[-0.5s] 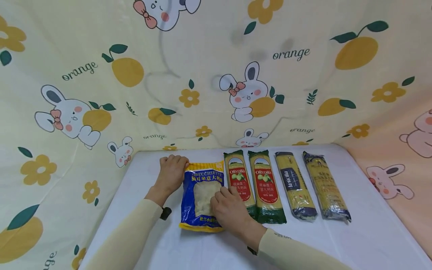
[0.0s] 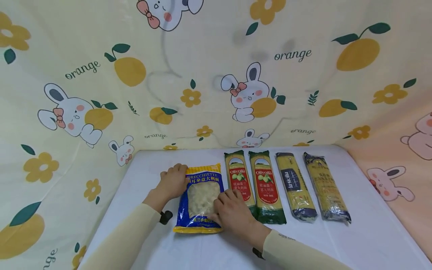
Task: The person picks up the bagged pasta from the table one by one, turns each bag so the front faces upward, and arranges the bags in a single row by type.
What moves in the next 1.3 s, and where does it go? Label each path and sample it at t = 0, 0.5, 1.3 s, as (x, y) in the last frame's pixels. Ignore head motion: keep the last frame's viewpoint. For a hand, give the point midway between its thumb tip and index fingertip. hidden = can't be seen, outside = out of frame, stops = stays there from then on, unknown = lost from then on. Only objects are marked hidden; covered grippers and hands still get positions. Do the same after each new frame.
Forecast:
blue and yellow bag of orecchiette pasta: (200, 198) (201, 196) (200, 185)
left hand: (191, 173) (210, 208) (203, 195)
right hand: (218, 212) (215, 212) (209, 197)

